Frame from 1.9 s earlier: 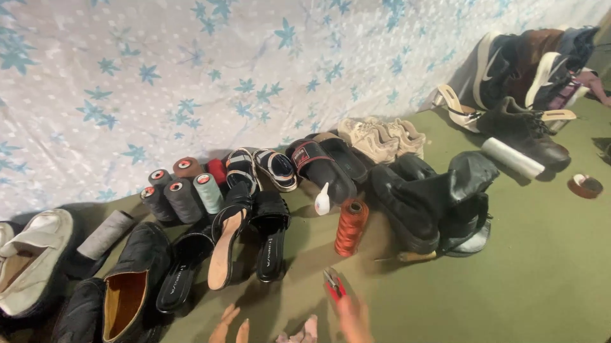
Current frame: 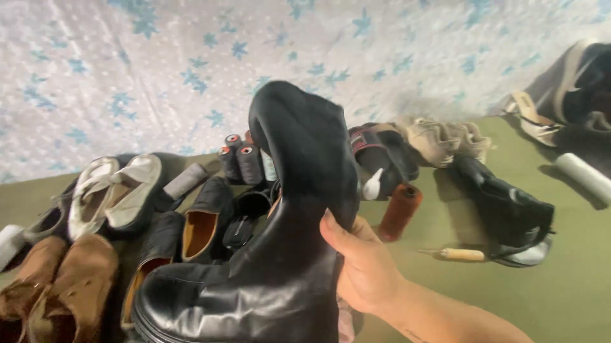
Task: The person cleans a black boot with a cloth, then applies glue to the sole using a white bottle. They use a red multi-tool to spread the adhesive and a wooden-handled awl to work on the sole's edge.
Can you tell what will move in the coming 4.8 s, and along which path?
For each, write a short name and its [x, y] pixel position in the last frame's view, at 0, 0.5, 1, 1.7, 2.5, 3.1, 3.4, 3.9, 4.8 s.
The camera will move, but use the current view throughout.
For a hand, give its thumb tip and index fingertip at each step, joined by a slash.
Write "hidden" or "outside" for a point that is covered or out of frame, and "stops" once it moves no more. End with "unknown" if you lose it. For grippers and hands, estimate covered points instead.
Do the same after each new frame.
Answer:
black leather boot: [282, 238] [270, 287] [292, 281] [305, 275] [309, 274] [308, 274] [310, 278] [310, 280] [310, 287]
pink cloth: [347, 324] [347, 324] [347, 296] [260, 318] [257, 301] [262, 306] [242, 315] [228, 320] [238, 329]
right hand: [325, 218]/[315, 216] outside/[287, 333] [334, 327]/[326, 304] [275, 335]/[270, 324] [282, 312]/[274, 303] [285, 316]/[279, 304] [270, 329]/[263, 316] [257, 333]/[248, 320] outside/[248, 340]

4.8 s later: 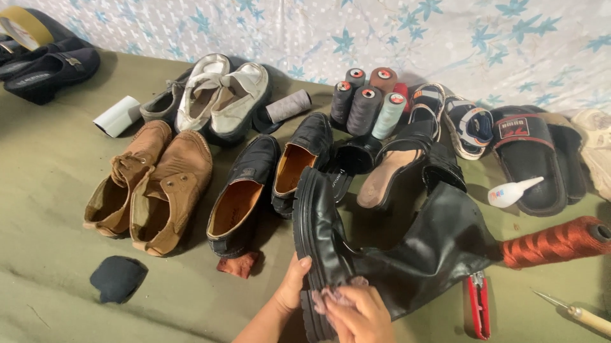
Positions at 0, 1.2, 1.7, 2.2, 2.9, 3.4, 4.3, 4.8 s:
black leather boot: [387, 265] [377, 262] [391, 253] [390, 258] [394, 250] [401, 252] [381, 280] [332, 283]
pink cloth: [334, 297] [328, 304] [299, 193] [317, 239] [309, 166] [314, 176] [353, 308] [343, 318]
left hand: [309, 258]/[324, 244] [303, 254]/[318, 246] [308, 255]/[317, 240] [311, 258]/[321, 231] [317, 256]/[322, 236] [323, 260]/[323, 234] [315, 296]/[299, 247] [250, 288]/[226, 238]
right hand: [327, 310]/[324, 297] [331, 302]/[332, 302] [309, 193]/[306, 195] [319, 248]/[321, 238] [311, 170]/[315, 182] [305, 175]/[307, 179] [354, 317]/[346, 298] [338, 339]/[344, 307]

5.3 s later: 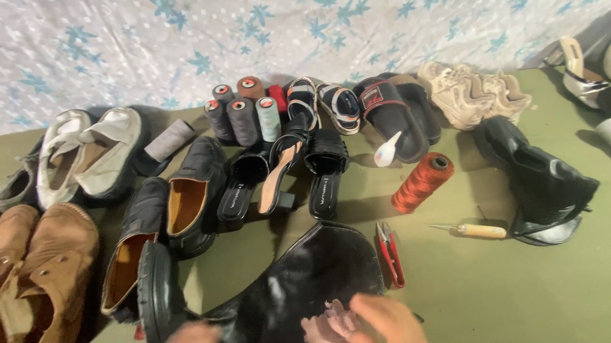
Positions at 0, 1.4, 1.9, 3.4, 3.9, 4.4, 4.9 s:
black leather boot: hidden [254, 308] [233, 322] [278, 310] [271, 314] [266, 320] [270, 325]
pink cloth: [331, 324] [390, 297] [428, 288] [272, 340] [308, 341] [347, 260] [302, 259]
right hand: [346, 335]/[356, 313] [392, 297]/[392, 298] [417, 293]/[413, 282] outside/[271, 318] outside/[293, 328] [339, 278]/[354, 248] [297, 270]/[292, 252]

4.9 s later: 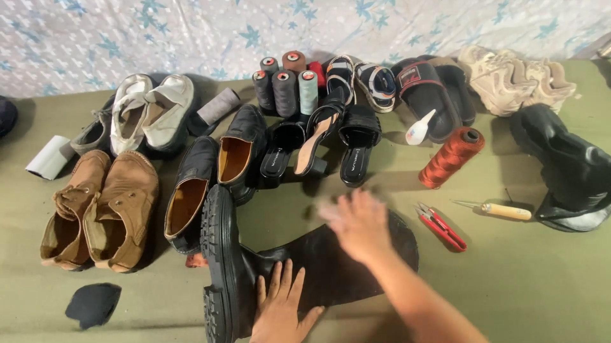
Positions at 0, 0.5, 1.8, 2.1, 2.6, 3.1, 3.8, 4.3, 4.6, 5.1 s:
black leather boot: [301, 267] [303, 259] [294, 259] [292, 256] [297, 272] [327, 206] [333, 227] [334, 233] [333, 227] [333, 226]
pink cloth: [334, 212] [329, 278] [371, 216] [364, 218] [380, 239] [462, 223] [546, 190] [459, 148] [469, 143] [279, 226]
orange thread spool: [452, 157] [452, 157] [452, 157] [452, 157] [452, 157] [452, 157] [452, 157] [475, 134] [460, 140] [459, 143]
left hand: [320, 306]/[300, 267] [327, 304]/[297, 262] [283, 273]/[279, 255] [246, 232]/[209, 206] [225, 233]/[206, 226] [254, 304]/[242, 289] [293, 272]/[280, 231] [260, 277]/[266, 242] [256, 267]/[256, 235] [262, 264]/[269, 237]
right hand: [330, 221]/[326, 206] [324, 296]/[333, 256] [376, 236]/[378, 209] [364, 229]/[374, 199] [380, 248]/[399, 244] [457, 223]/[462, 206] [528, 185]/[538, 179] [442, 146]/[472, 130] [456, 142]/[471, 135] [276, 235]/[268, 207]

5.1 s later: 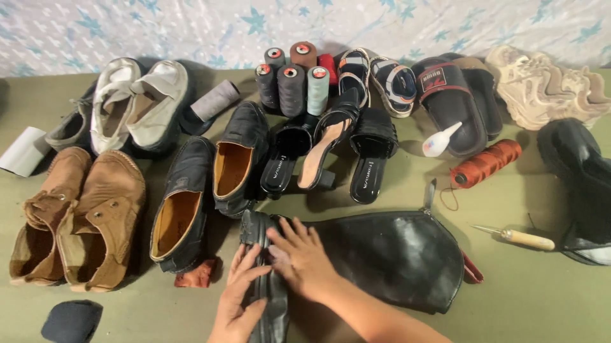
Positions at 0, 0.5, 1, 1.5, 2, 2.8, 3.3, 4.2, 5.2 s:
black leather boot: [344, 259] [340, 258] [338, 259] [352, 266] [329, 263] [330, 262] [336, 260] [346, 272] [346, 293]
pink cloth: [283, 253] [374, 237] [394, 259] [324, 241] [358, 229] [381, 262] [351, 226] [351, 289] [420, 325]
left hand: [263, 300]/[271, 269] [258, 299]/[266, 269] [260, 296]/[265, 268] [273, 260]/[260, 223] [266, 254]/[246, 218] [261, 252]/[242, 217] [261, 253]/[242, 219] [297, 279]/[264, 215] [308, 324]/[294, 249]
right hand: [279, 265]/[271, 230] [365, 249]/[367, 230] [383, 273]/[384, 247] [310, 254]/[309, 240] [324, 243]/[326, 215] [345, 292]/[354, 263] [326, 247]/[315, 223] [344, 294]/[354, 241] [333, 291]/[335, 255]

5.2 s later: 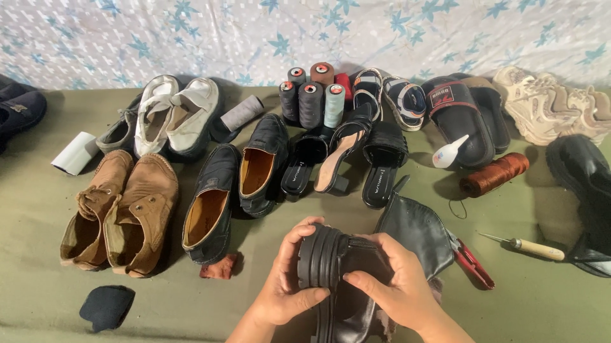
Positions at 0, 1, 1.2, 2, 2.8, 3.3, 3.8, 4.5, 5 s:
black leather boot: [358, 272] [352, 278] [342, 279] [328, 260] [325, 261] [327, 273] [340, 278] [322, 292] [323, 295]
white glue bottle: [447, 153] [447, 153] [447, 153] [447, 153] [452, 150] [452, 153] [434, 197] [358, 272] [349, 282]
left hand: [325, 292]/[314, 230] [330, 289]/[329, 263] [328, 285]/[334, 244] [340, 302]/[308, 261] [337, 315]/[307, 271] [310, 296]/[304, 261] [289, 281]/[285, 236] [298, 306]/[285, 275] [341, 272]/[346, 269]
right hand: [347, 272]/[349, 243] [356, 328]/[364, 198] [354, 322]/[355, 204] [364, 260]/[372, 235] [433, 150]/[468, 146] [442, 154]/[455, 157] [435, 194]/[445, 177] [352, 290]/[351, 270] [343, 294]/[340, 281]

